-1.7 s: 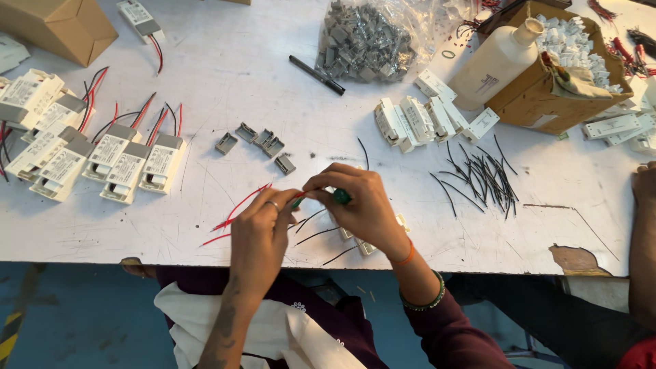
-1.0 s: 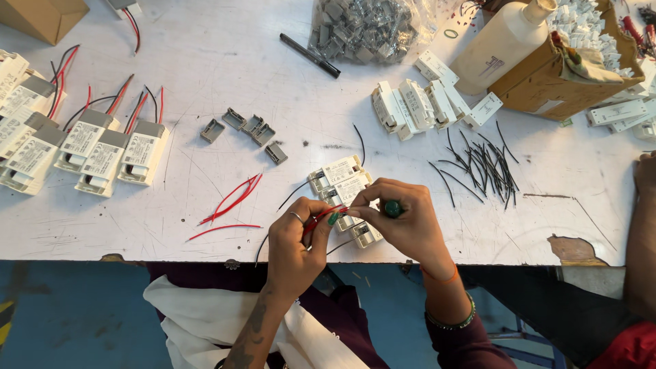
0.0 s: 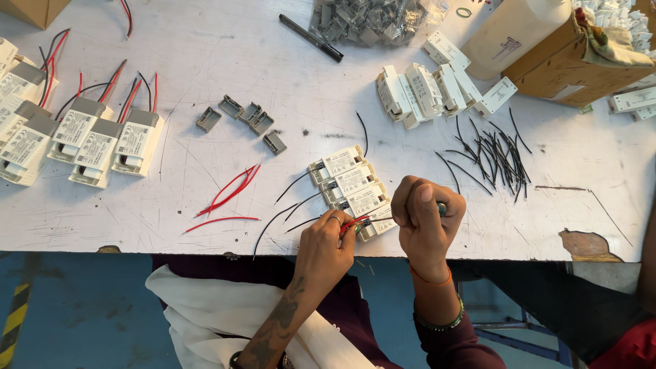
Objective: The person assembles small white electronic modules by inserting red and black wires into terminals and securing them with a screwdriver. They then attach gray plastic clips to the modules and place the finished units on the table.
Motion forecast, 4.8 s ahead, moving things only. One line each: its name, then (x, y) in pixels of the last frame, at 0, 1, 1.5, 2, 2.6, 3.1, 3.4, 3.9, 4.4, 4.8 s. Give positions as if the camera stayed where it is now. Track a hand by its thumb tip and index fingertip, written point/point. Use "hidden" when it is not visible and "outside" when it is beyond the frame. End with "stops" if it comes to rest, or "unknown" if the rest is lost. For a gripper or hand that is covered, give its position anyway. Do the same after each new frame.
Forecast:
green-handled screwdriver: (433, 210) (432, 218) (439, 223) (432, 223) (437, 224) (421, 202) (412, 201) (388, 208) (475, 198) (536, 191)
short red wire: (354, 222) (356, 229) (357, 229) (358, 228) (333, 238) stops
short red wire: hidden hidden hidden hidden hidden (319, 210) (322, 211) (294, 214) (283, 215) (289, 214)
left hand: (353, 227)/(349, 228) (356, 233)/(352, 232) (357, 234)/(352, 232) (361, 232)/(356, 232) (320, 218)/(329, 208) (321, 210)/(316, 213) (319, 214)/(315, 207) (300, 215)/(299, 208) (286, 215)/(284, 210) (285, 214)/(286, 208)
right hand: (427, 187)/(425, 225) (423, 192)/(414, 229) (436, 196)/(420, 232) (419, 192)/(404, 226) (426, 195)/(410, 227) (411, 173)/(393, 208) (397, 173)/(393, 205) (372, 180)/(365, 213) (482, 170)/(477, 157) (515, 189)/(521, 185)

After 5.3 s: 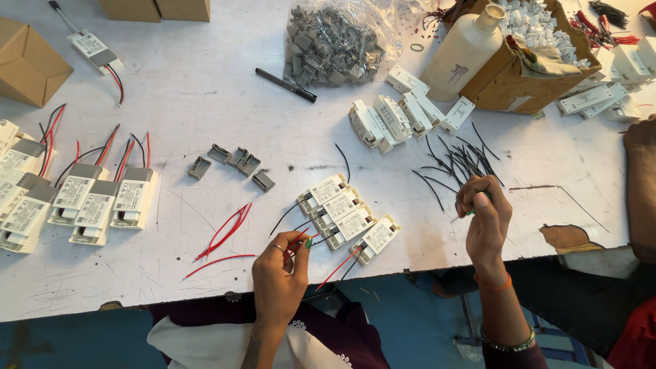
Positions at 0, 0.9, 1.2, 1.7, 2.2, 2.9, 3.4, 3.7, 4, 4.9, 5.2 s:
green-handled screwdriver: (469, 210) (360, 201) (352, 198) (348, 200) (344, 201) (341, 178) stops
short red wire: (297, 241) (308, 226) (309, 222) (310, 220) (310, 219) (293, 226) stops
left hand: (306, 243)/(304, 240) (313, 226)/(311, 224) (313, 225)/(311, 227) (314, 224)/(313, 224) (314, 223)/(315, 220) (299, 202)/(308, 196) (301, 210)/(304, 211) (302, 211)/(303, 214) (306, 214)/(305, 218) (305, 204)/(306, 202) (302, 207)/(306, 201)
right hand: (484, 194)/(470, 202) (393, 163)/(379, 190) (383, 161)/(368, 189) (378, 162)/(365, 190) (369, 166)/(359, 195) (368, 141)/(359, 169) (367, 143)/(356, 172) (362, 143)/(353, 170) (357, 142)/(349, 172) (368, 147)/(358, 173) (357, 142)/(349, 171)

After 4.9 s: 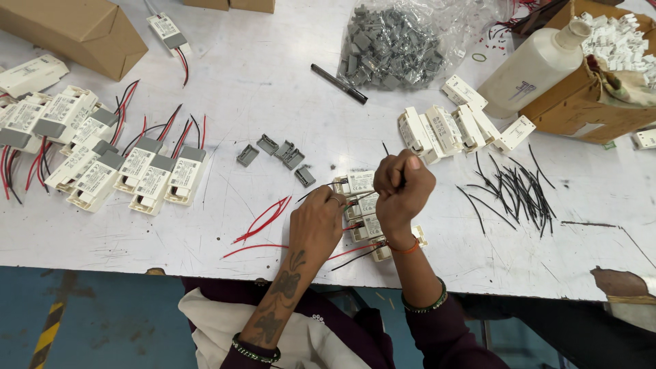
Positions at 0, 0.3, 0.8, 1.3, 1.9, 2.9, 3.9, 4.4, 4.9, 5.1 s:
green-handled screwdriver: (384, 188) (380, 186) hidden hidden (370, 156) (364, 154) (423, 252) (435, 245) stops
white electronic module: (395, 245) (395, 245) (395, 245) (395, 245) (395, 245) (395, 245) (397, 247) (414, 245) stops
white electronic module: (370, 228) (370, 228) (370, 228) (370, 228) (370, 228) (370, 228) (379, 229) (391, 238) (385, 237) (385, 237)
white electronic module: (364, 206) (364, 206) (364, 206) (364, 206) (364, 206) (364, 206) (381, 203) (382, 212) stops
white electronic module: (358, 183) (358, 183) (358, 183) (358, 183) (358, 183) (358, 183) (369, 186) (368, 196) (369, 188) (369, 188)
short red wire: hidden hidden hidden (276, 178) (336, 179) (340, 179) hidden hidden (352, 206) (352, 206)
left hand: (342, 206)/(342, 205) (337, 209)/(342, 204) (280, 197)/(281, 191) (264, 191)/(265, 189) (328, 181)/(330, 181) (330, 180)/(335, 178) (355, 215)/(348, 186) (376, 239)/(367, 204) (346, 221)/(345, 212) (346, 221)/(345, 200)
right hand: (418, 160)/(402, 185) (407, 154)/(394, 181) (414, 155)/(400, 182) (412, 132)/(396, 160) (396, 126)/(384, 154) (391, 127)/(380, 155) (383, 268)/(408, 224) (406, 276)/(413, 228) (406, 273)/(416, 233) (406, 271)/(416, 232)

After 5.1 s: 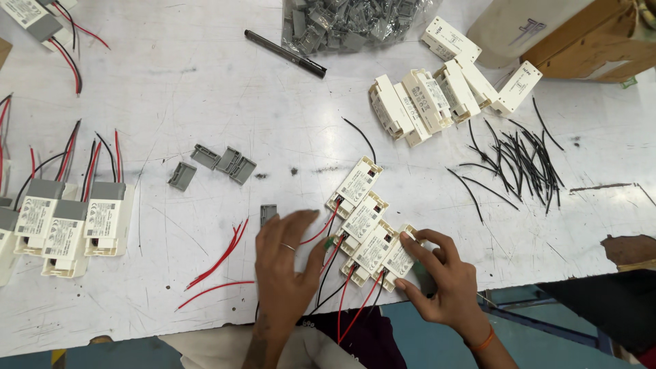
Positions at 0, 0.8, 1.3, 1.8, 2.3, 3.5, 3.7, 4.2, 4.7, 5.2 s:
green-handled screwdriver: (424, 275) (419, 270) (418, 272) (415, 276) (502, 243) outside stops
white electronic module: (400, 257) (403, 253) (402, 255) (400, 255) (393, 267) (393, 267) (392, 265) (394, 255) (375, 270) (392, 257)
white electronic module: (355, 187) (355, 187) (355, 187) (355, 187) (355, 187) (355, 187) (331, 205) (343, 197) stops
gray plastic clip: (241, 169) (241, 169) (241, 169) (241, 169) (241, 169) (241, 169) (241, 169) (241, 169) (243, 161) (432, 211)
short red wire: (322, 228) (313, 226) (308, 229) (304, 234) (283, 249) stops
left hand: (320, 240)/(314, 217) (298, 248)/(300, 234) (296, 246)/(300, 236) (295, 247)/(298, 237) (278, 227)/(283, 216) (280, 243)/(282, 226) (336, 236)/(310, 193) (301, 277)/(267, 233) (206, 253)/(194, 230) (378, 292)/(370, 269)
right hand: (396, 280)/(404, 236) (402, 274)/(412, 236) (403, 273)/(413, 236) (403, 273)/(412, 236) (479, 239)/(463, 212) (407, 271)/(430, 226) (378, 292)/(407, 225) (394, 251)/(412, 201) (236, 179)/(233, 144) (425, 211)/(422, 191)

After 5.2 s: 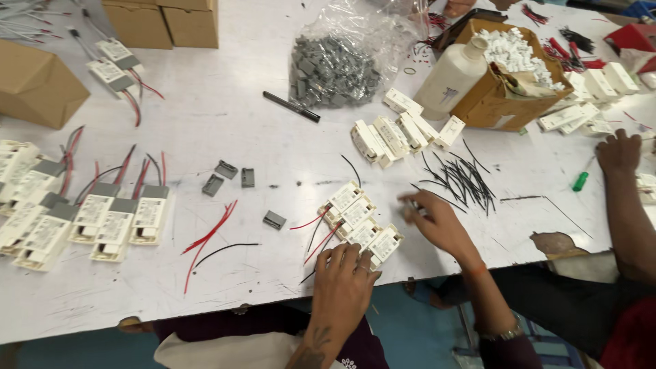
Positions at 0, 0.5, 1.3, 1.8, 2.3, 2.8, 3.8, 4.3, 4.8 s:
white electronic module: (382, 246) (372, 259) (370, 266) (374, 267) (371, 269) (368, 271) (371, 273) (354, 273) (227, 270)
gray plastic clip: (409, 210) (420, 223) (360, 271) (363, 272) (359, 272) (352, 275) (374, 282) (359, 268) (226, 247)
short red wire: hidden hidden hidden hidden hidden (339, 283) (360, 248) (368, 241) (225, 214)
left hand: (374, 272)/(366, 254) (347, 276)/(349, 263) (345, 292)/(351, 273) (351, 286)/(352, 274) (345, 290)/(352, 276) (337, 283)/(340, 274) (380, 309)/(330, 251) (367, 294)/(330, 256) (223, 280)/(209, 256)
right hand: (404, 211)/(400, 198) (421, 231)/(416, 218) (374, 282)/(356, 256) (375, 282)/(358, 263) (370, 280)/(362, 264) (358, 292)/(354, 263) (360, 290)/(357, 270) (353, 274)/(346, 259) (295, 212)/(283, 197)

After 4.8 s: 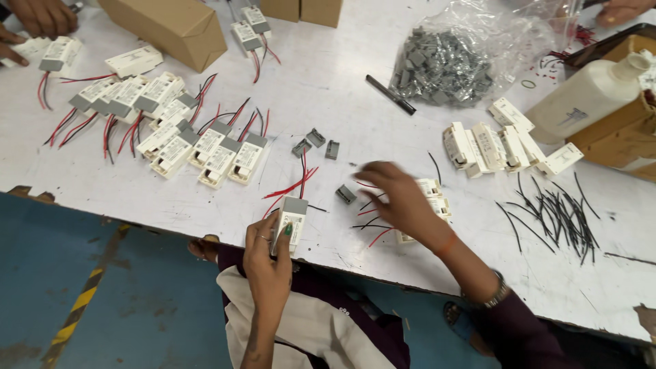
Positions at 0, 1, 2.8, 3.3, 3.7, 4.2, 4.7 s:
white electronic module: (289, 228) (233, 244) hidden hidden hidden (217, 260) (277, 215)
gray plastic clip: (295, 206) (232, 226) hidden hidden hidden (217, 239) (288, 202)
short red wire: (303, 176) (240, 188) hidden hidden hidden (224, 205) (307, 183)
small bunch of red wires: (292, 186) (288, 177) (541, 204) (594, 209) (583, 228) stops
curved red wire: (273, 206) (273, 206) (273, 206) (273, 206) (273, 206) (274, 224) (484, 203)
bunch of short black wires: (559, 218) (559, 218) (557, 206) (597, 206) (599, 203) (607, 213) (607, 213)
curved black wire: (316, 208) (306, 170) hidden hidden hidden hidden hidden
left hand: (285, 234)/(278, 210) (226, 250)/(225, 233) unknown
right hand: (364, 194)/(357, 177) (335, 166)/(312, 157) (534, 218)/(534, 212) (597, 219)/(599, 214) (584, 208)/(586, 203) (304, 234)/(301, 233) (492, 222)/(496, 223)

